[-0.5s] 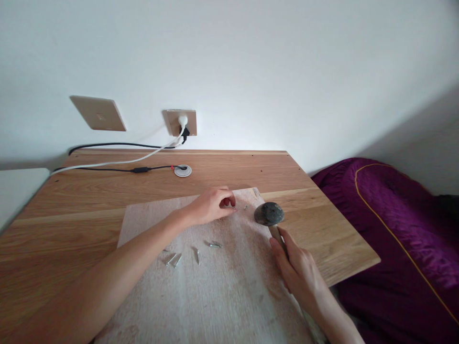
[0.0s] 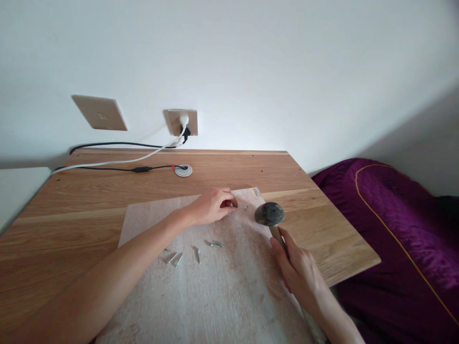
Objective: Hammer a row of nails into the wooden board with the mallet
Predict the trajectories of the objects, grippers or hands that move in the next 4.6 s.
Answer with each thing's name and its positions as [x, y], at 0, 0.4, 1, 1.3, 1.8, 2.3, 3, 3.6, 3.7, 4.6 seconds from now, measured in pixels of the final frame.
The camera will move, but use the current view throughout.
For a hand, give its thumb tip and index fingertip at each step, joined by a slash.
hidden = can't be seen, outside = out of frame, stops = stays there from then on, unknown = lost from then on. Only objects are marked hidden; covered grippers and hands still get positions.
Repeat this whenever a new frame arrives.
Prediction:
rubber mallet with wooden handle: [273, 225] [274, 225] [274, 225] [274, 220] [256, 214] [259, 212] [250, 215] [272, 233] [269, 236] [272, 237]
left hand: [231, 208]/[236, 211] [233, 211]/[230, 210] [228, 208]/[232, 211] [228, 208]/[232, 212] [233, 214]/[233, 203] [232, 209]/[232, 212] [231, 213]/[232, 207] [224, 212]/[225, 216] [217, 224]/[220, 230] [216, 235]/[219, 236]
right hand: [273, 238]/[268, 230] [272, 237]/[267, 230] [272, 238]/[267, 232] [271, 231]/[265, 225] [252, 224]/[247, 220] [256, 220]/[251, 219] [249, 224]/[244, 221] [272, 245]/[265, 242] stops

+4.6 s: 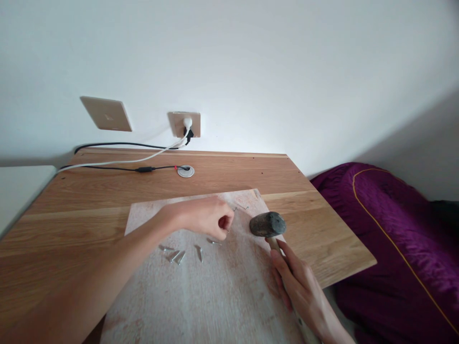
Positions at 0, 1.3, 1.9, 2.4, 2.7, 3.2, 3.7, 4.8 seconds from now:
rubber mallet with wooden handle: [272, 237] [272, 236] [272, 237] [272, 237] [272, 237] [251, 217] [241, 217] [247, 214]
silver metal nail: [219, 240] [222, 205] [225, 207] [225, 208] [226, 209] [219, 209] [217, 212] [220, 209]
left hand: [218, 234]/[221, 235] [220, 210]/[223, 213] [225, 214]/[222, 214] [224, 214]/[225, 214] [224, 214]/[226, 215] [222, 222]/[223, 206] [220, 221]/[222, 206] [224, 213]/[220, 214]
right hand: [270, 247]/[264, 242] [270, 248]/[264, 243] [271, 247]/[264, 243] [270, 247]/[264, 242] [271, 248]/[264, 242] [248, 228]/[242, 229] [240, 226]/[238, 227] [246, 224]/[241, 220]

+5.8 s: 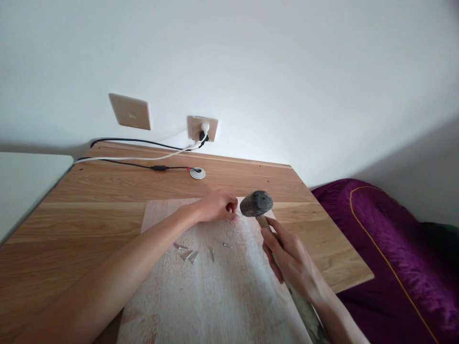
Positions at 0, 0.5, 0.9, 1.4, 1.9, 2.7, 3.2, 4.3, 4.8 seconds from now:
rubber mallet with wooden handle: [261, 218] [262, 217] [254, 221] [268, 228] [270, 238] stops
silver metal nail: [235, 212] [237, 212] [232, 214] [248, 212] stops
silver metal nail: [226, 245] [226, 245] [226, 245] [226, 245] [227, 248] [221, 215] [224, 207] [227, 209] [227, 211]
left hand: [236, 219]/[232, 216] [234, 216]/[232, 217] [236, 230]/[236, 207] [232, 228]/[233, 208] [222, 248]/[224, 247] [213, 220]/[216, 220] [215, 209]/[220, 213] [221, 213]/[225, 218] [222, 216]/[223, 219]
right hand: [261, 226]/[254, 224] [263, 227]/[255, 224] [253, 229]/[246, 230] [267, 238]/[259, 239] [269, 248]/[262, 246] stops

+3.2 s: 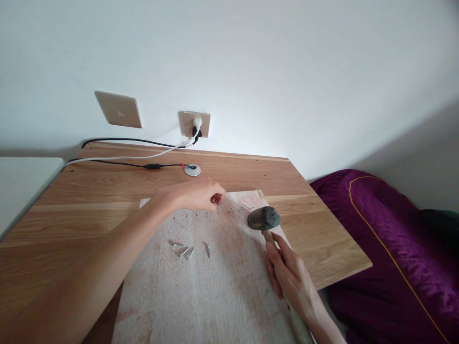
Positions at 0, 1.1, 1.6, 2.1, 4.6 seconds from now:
left hand: [210, 205]/[215, 209] [216, 209]/[220, 213] [218, 212]/[219, 214] [223, 215]/[215, 213] [218, 211]/[215, 213]

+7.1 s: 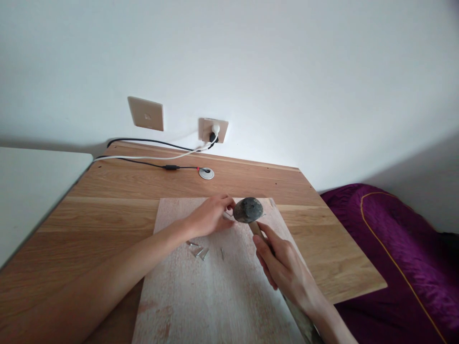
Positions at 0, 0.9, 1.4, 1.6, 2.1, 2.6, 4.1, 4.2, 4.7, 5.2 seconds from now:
rubber mallet with wooden handle: [252, 223] [261, 238] stops
silver metal nail: [222, 253] [223, 255] [224, 243] [225, 228] [229, 249] [233, 239] [222, 213] stops
left hand: [232, 220]/[235, 215] [223, 254]/[222, 247] [223, 247]/[216, 243] [217, 231]/[212, 230] [222, 247]/[230, 248] [227, 239]/[226, 245] [221, 214]/[222, 222] [220, 214]/[221, 222] [218, 214]/[220, 221] [217, 213]/[217, 222]
right hand: [253, 235]/[246, 230] [261, 250]/[253, 250] stops

